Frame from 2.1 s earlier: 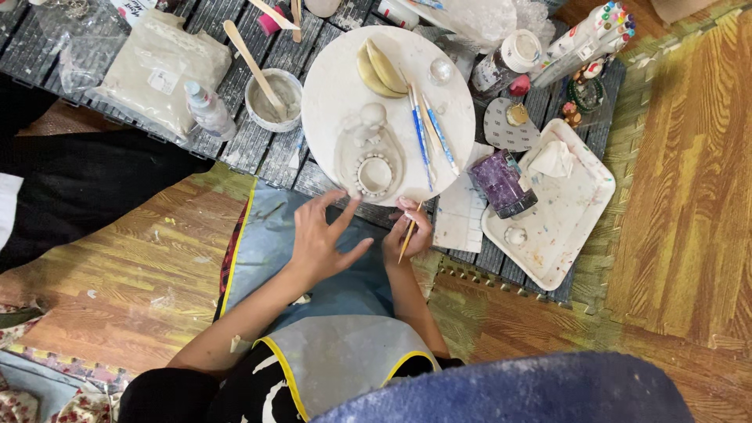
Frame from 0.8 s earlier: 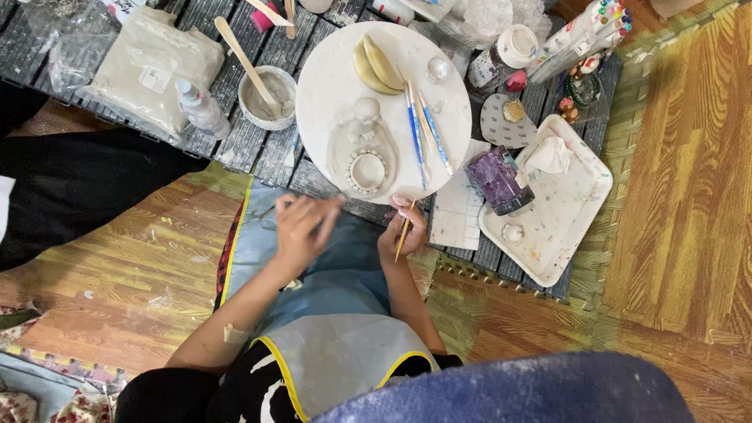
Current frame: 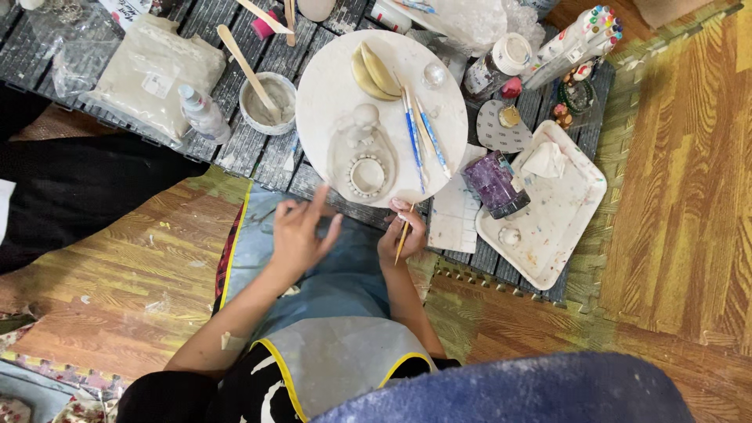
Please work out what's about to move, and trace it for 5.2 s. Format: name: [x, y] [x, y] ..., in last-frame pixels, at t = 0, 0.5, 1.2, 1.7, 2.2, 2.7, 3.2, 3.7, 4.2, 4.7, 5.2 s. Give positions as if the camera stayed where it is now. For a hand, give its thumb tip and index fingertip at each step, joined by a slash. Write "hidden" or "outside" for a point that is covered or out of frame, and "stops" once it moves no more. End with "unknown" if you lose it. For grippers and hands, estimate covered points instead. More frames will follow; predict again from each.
yellow clay sculpting tool: [403, 234] [405, 234] [403, 234] [404, 233] [398, 235] [367, 230] [400, 238] [440, 222] [436, 223] [439, 219] [438, 212]
round white turntable: [382, 118] [382, 118] [382, 118] [382, 118] [386, 119] [384, 130] [387, 125] stops
left hand: [338, 214]/[326, 182] [354, 231]/[353, 230] [356, 224]/[343, 184] [350, 232]/[351, 225] [326, 205]/[317, 184] [322, 213]/[315, 188] [337, 233]/[340, 215] [333, 229]/[336, 225] [297, 213]/[297, 207] [289, 208]/[286, 208] [287, 211]/[292, 201]
right hand: [400, 216]/[404, 212] [400, 216]/[405, 212] [398, 217]/[404, 212] [398, 217]/[403, 212] [394, 214]/[397, 211] [352, 215]/[358, 203] [389, 214]/[396, 203] [433, 201]/[439, 188] [435, 199]/[437, 188] stops

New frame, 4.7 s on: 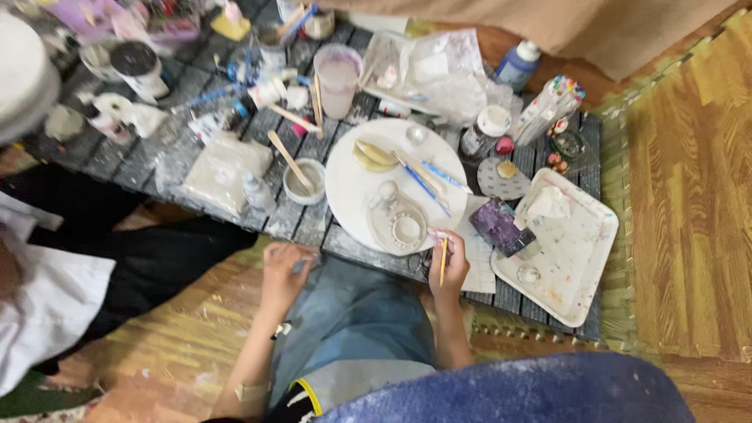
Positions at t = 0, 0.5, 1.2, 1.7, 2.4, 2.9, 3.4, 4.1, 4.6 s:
yellow clay sculpting tool: [443, 261] [442, 255] [423, 265] [422, 269] [428, 273] [433, 272] [429, 273] [415, 273] [417, 275]
left hand: [313, 258]/[310, 257] [311, 259]/[314, 250] [351, 265]/[352, 239] [356, 257]/[354, 237] [346, 274]/[338, 273] [352, 255]/[350, 232] [364, 269]/[347, 231] stops
right hand: [439, 241]/[440, 232] [436, 239]/[438, 228] [416, 249]/[420, 238] [420, 248]/[421, 240] [424, 250]/[426, 241] [425, 252]/[426, 237] [422, 251]/[421, 238] [407, 249]/[405, 238] [412, 251]/[412, 241]

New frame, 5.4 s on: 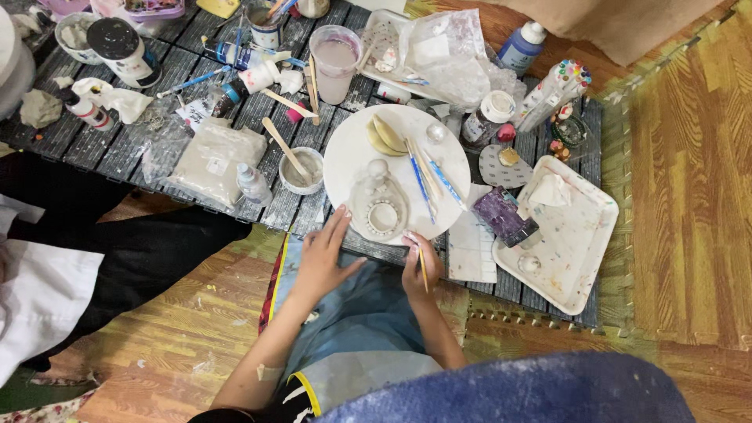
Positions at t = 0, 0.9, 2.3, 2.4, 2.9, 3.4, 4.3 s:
yellow clay sculpting tool: [423, 267] [411, 269] [424, 266] [425, 266] [423, 266] [429, 248] [405, 261]
left hand: [362, 263]/[346, 216] [360, 266]/[354, 231] [370, 250]/[358, 204] [374, 258]/[361, 212] [353, 259]/[358, 246] [323, 233]/[325, 209] [339, 257]/[340, 235]
right hand: [414, 245]/[411, 233] [403, 246]/[403, 235] [419, 248]/[418, 238] [420, 248]/[418, 238] [418, 248]/[417, 238] [420, 243]/[413, 227] [380, 250]/[384, 245]

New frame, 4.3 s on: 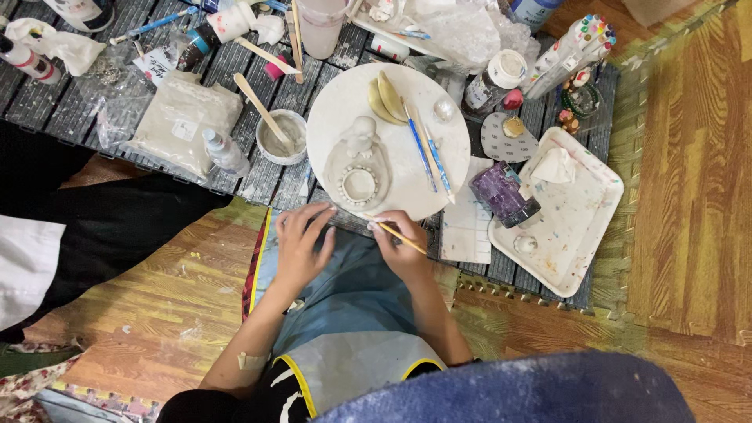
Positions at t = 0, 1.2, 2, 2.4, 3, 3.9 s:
yellow clay sculpting tool: [402, 237] [419, 229] [435, 224] [411, 239] [398, 228] [396, 228]
left hand: [332, 232]/[332, 210] [337, 236]/[332, 207] [350, 241]/[350, 220] [357, 247]/[360, 224] [361, 250]/[365, 227] [366, 233]/[379, 220]
right hand: [376, 225]/[380, 220] [403, 221]/[405, 216] [441, 218]/[423, 229] [406, 240]/[412, 229] [398, 231]/[401, 220] [398, 230]/[396, 225]

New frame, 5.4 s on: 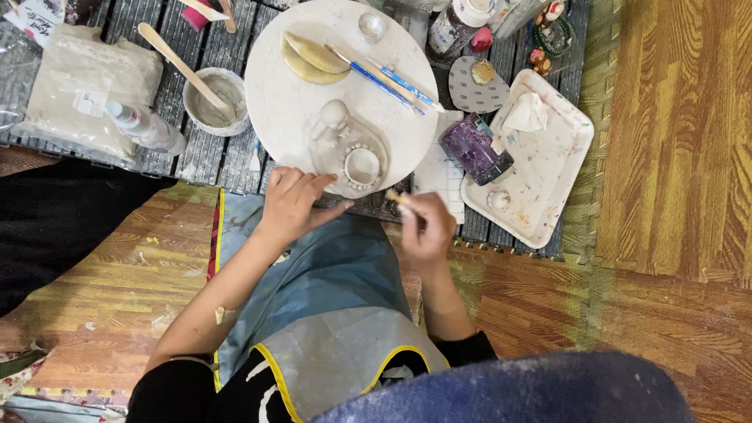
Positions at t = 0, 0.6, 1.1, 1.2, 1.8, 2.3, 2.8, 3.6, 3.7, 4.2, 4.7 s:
yellow clay sculpting tool: [404, 204] [401, 169] [398, 166] [398, 166] [398, 164] [400, 167] [411, 179] [406, 206] [405, 207] [403, 207] [399, 210]
left hand: [347, 200]/[331, 177] [347, 201]/[322, 164] [341, 204]/[317, 157] [340, 198]/[316, 157] [340, 197]/[320, 174] [346, 214]/[343, 193] [320, 200]/[306, 174] [343, 214]/[350, 193] stops
right hand: [406, 202]/[404, 198] [402, 171]/[399, 166] [399, 168]/[395, 164] [398, 168]/[394, 164] [400, 166]/[395, 161] [401, 167]/[396, 164] [417, 179]/[406, 179] [387, 199]/[389, 195] [385, 199]/[391, 196] [382, 194]/[389, 191] [379, 194]/[385, 192]

